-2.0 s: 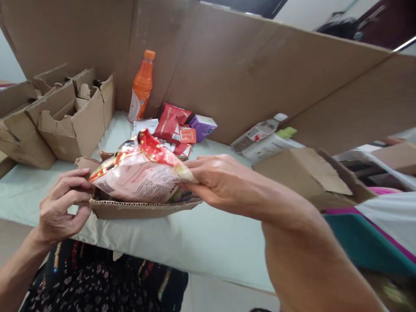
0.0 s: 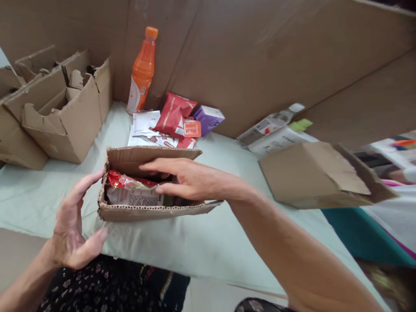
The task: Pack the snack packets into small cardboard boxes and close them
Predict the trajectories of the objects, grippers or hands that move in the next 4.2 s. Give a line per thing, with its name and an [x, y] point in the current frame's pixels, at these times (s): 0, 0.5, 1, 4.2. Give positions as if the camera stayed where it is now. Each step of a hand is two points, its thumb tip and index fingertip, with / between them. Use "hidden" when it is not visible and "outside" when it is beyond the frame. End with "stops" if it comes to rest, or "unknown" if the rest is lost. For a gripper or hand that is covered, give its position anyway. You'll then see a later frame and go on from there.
red and white snack packet: [133, 190] [147, 193] [147, 193] hidden
small cardboard box: [153, 191] [160, 189] [159, 186] [372, 239]
flat white sachet: hidden hidden [203, 170] [172, 169]
left hand: [102, 219]/[87, 177] [120, 209]/[126, 194] [118, 192]/[114, 162] [162, 258]/[174, 245]
right hand: [154, 189]/[135, 178] [173, 180]/[156, 160] [184, 173]/[183, 143] [174, 191]/[174, 178]

